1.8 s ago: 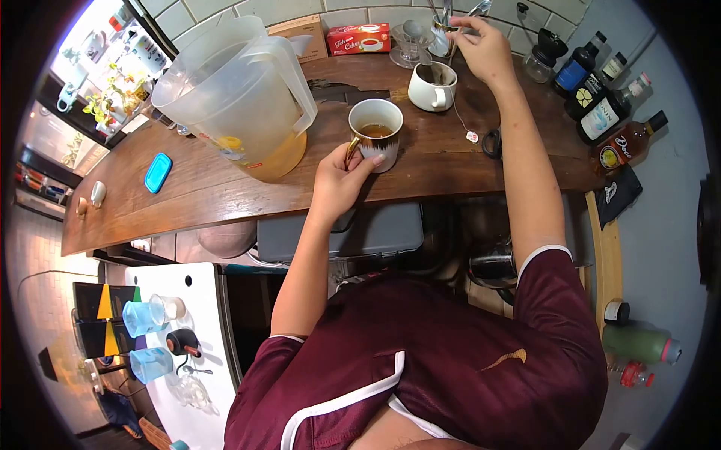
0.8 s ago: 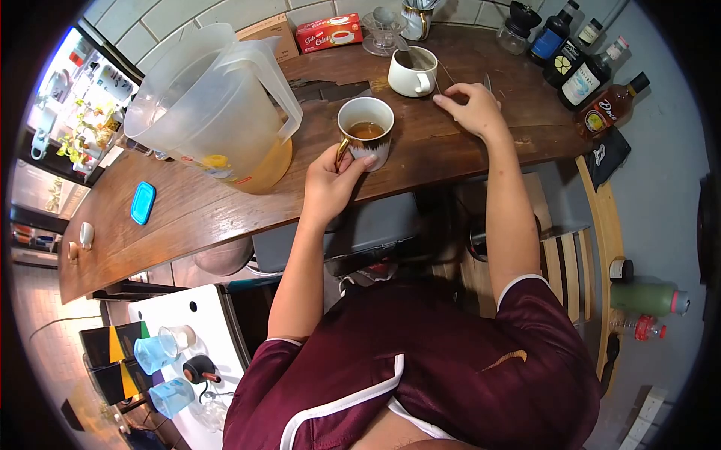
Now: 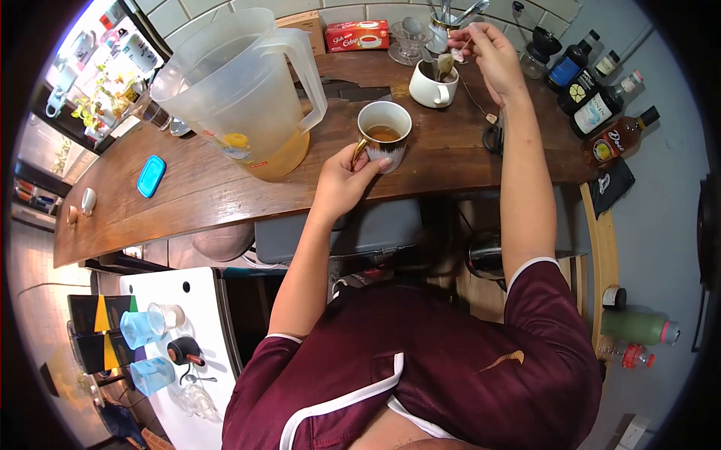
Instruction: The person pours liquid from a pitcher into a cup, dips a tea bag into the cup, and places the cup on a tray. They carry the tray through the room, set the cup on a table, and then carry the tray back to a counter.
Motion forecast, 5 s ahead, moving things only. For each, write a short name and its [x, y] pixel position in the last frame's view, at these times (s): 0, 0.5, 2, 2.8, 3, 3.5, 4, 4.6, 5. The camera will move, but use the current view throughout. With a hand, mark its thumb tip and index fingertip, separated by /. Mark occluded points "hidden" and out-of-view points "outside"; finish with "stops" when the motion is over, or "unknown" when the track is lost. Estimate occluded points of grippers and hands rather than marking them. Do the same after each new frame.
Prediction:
tea bag on a string: [446, 64] [409, 75] [385, 137] [384, 138] [377, 130] [381, 136] stops
left hand: [383, 158]/[356, 168] [383, 160]/[359, 168] [385, 164]/[377, 160] [385, 163]/[371, 165] [385, 163]/[370, 166] [385, 163]/[366, 167] [386, 164]/[372, 165] [386, 165]/[371, 169] [386, 163]/[367, 169]
right hand: [471, 24]/[461, 29] [464, 1]/[442, 6] [417, 104]/[408, 104] [405, 111]/[394, 112] [412, 90]/[395, 88] [407, 109]/[393, 104] [414, 111]/[401, 105] [412, 113]/[399, 104] [401, 115]/[389, 104]

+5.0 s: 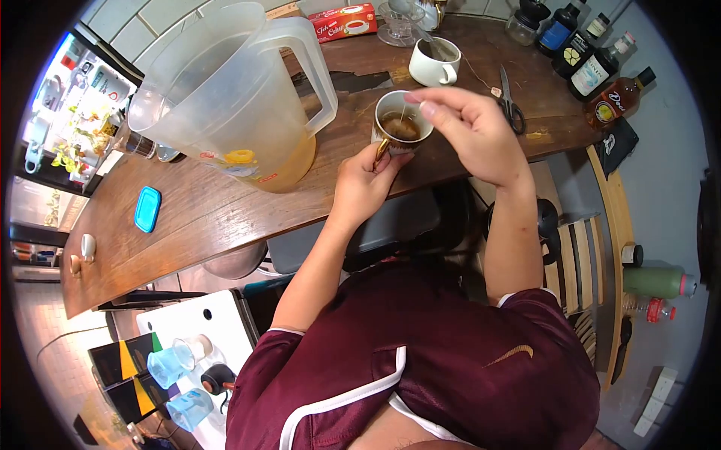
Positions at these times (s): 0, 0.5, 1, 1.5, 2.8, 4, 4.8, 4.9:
tea bag on a string: [403, 128] [402, 120] [401, 122] [408, 123] [401, 108] [408, 103] [462, 25] [451, 33]
right hand: [424, 104]/[407, 93] [429, 90]/[409, 79] [430, 94]/[408, 88] [431, 98]/[410, 87] [440, 61]/[416, 42] [444, 57]/[421, 53] outside [470, 1]/outside

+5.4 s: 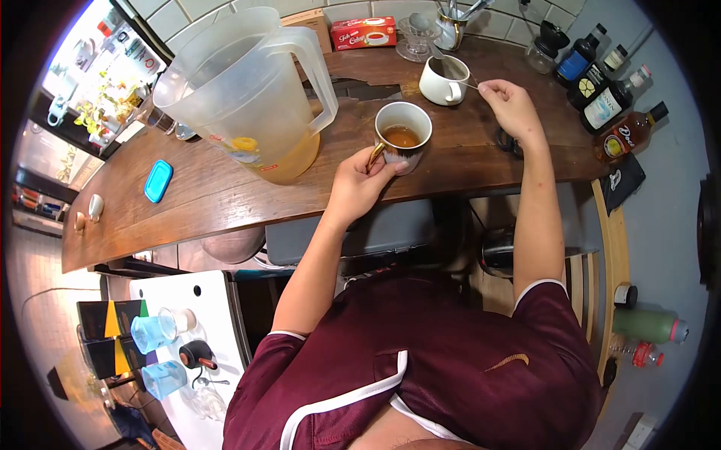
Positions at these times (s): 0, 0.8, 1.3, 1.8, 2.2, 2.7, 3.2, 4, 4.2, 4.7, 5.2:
white cup with gold handle: [402, 135] [387, 140] [319, 262] [240, 402] [237, 431] [240, 445] outside [215, 446] stops
left hand: [401, 163]/[370, 172] [392, 164]/[362, 177] [325, 304]/[317, 302] [266, 431]/[253, 427] outside/[250, 446] outside outside outside outside outside outside
right hand: [483, 82]/[482, 85] [448, 141]/[447, 116] [348, 303]/[296, 240] [257, 423]/[215, 401] [250, 442]/[215, 432] outside/[223, 447] outside outside/[197, 446] outside outside outside

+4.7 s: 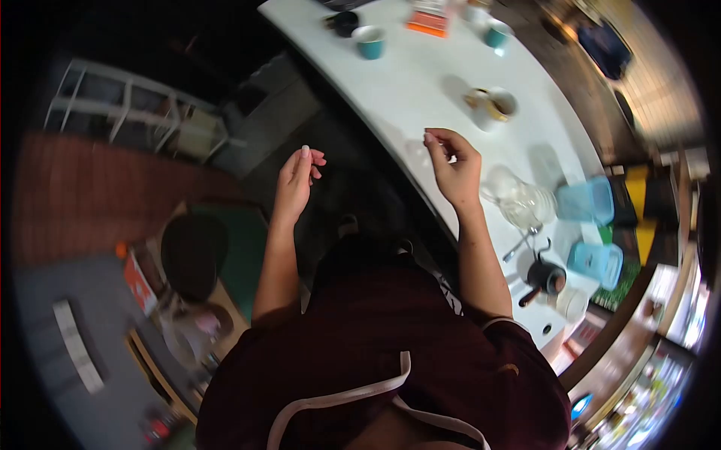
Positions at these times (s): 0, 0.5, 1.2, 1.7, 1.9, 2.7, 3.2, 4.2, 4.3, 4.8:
white cup with gold handle: [493, 109] [493, 109] [493, 109] [493, 109] [493, 109] [493, 109] [493, 109] [506, 116] [501, 113] [422, 112]
round dark serving tray: [191, 256] [191, 256] [189, 259] [186, 204] [175, 196] [286, 179] [347, 141] [371, 124] [375, 126] [386, 134]
left hand: [305, 145]/[322, 153] [180, 266]/[191, 263] [163, 298]/[169, 291] [159, 260]/[161, 262] [152, 246]/[160, 249] [214, 172]/[229, 172] [273, 116]/[281, 122] [319, 84]/[327, 92] [325, 84]/[333, 92] [334, 91]/[339, 99]
right hand: [428, 135]/[429, 129] [214, 200]/[216, 194] [198, 228]/[205, 223] [199, 154]/[202, 154] [199, 138]/[201, 134] [393, 151]/[399, 150] [458, 81]/[478, 90] [502, 123]/[489, 125] [502, 124]/[486, 128] [424, 127]/[411, 139]

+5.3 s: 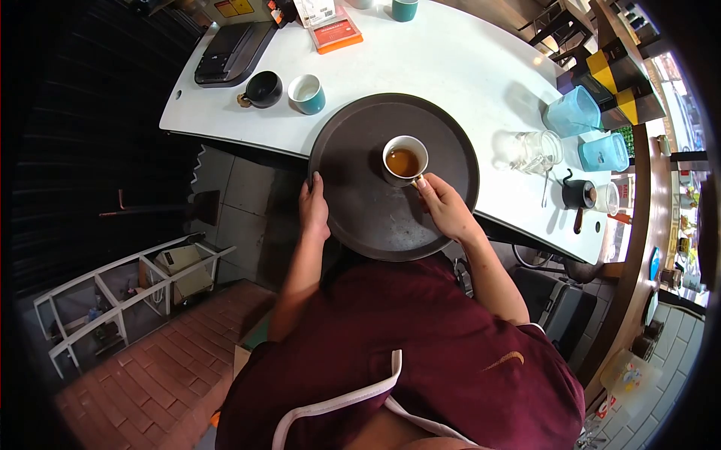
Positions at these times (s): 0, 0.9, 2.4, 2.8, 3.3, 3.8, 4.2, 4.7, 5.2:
white cup with gold handle: [404, 161] [403, 163] [157, 241] [124, 183] [127, 131] [135, 98] [145, 65] [163, 40] [175, 17]
round dark serving tray: [393, 177] [394, 176] [161, 250] [126, 189] [121, 140] [125, 106] [136, 72] [154, 43] [163, 23]
left hand: [315, 169]/[317, 169] [315, 170]/[313, 172] [148, 289]/[158, 281] [108, 231]/[118, 226] [99, 161]/[108, 160] [109, 106]/[115, 104] [124, 65]/[130, 64] [155, 22]/[164, 22] [169, 2]/[177, 2]
right hand: [420, 178]/[416, 190] [457, 131]/[468, 136] [151, 201]/[161, 190] [133, 139]/[136, 130] [141, 105]/[146, 95] [144, 94]/[157, 82] [146, 71]/[163, 63] [151, 57]/[163, 54] [157, 35]/[170, 32]

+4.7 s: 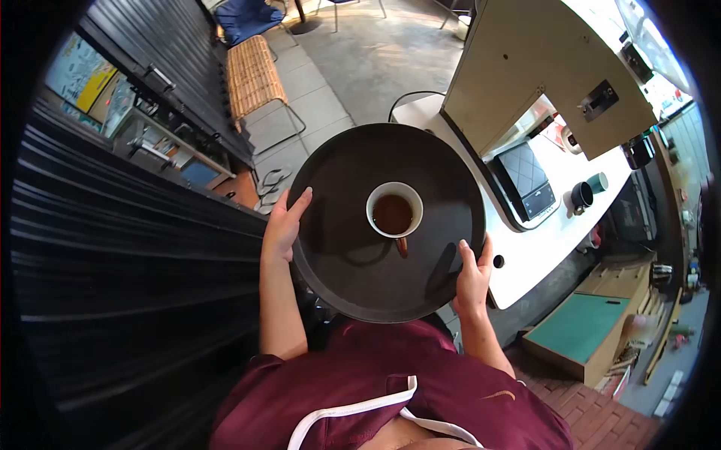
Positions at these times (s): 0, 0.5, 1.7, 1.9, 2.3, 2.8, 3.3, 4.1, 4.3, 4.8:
white cup with gold handle: [394, 210] [373, 156] [343, 43] [344, 32] [352, 13] outside outside outside outside outside
round dark serving tray: [386, 223] [379, 177] [337, 50] [335, 38] [340, 17] outside outside outside outside outside
left hand: [307, 187]/[310, 182] [300, 133]/[306, 133] [297, 38]/[304, 38] [299, 29]/[303, 33] [312, 6]/[317, 12] outside outside outside outside outside
right hand: [463, 241]/[475, 224] [449, 198]/[465, 184] [384, 57]/[402, 57] [377, 40]/[394, 44] [377, 18]/[395, 25] outside/[432, 3] outside outside outside outside

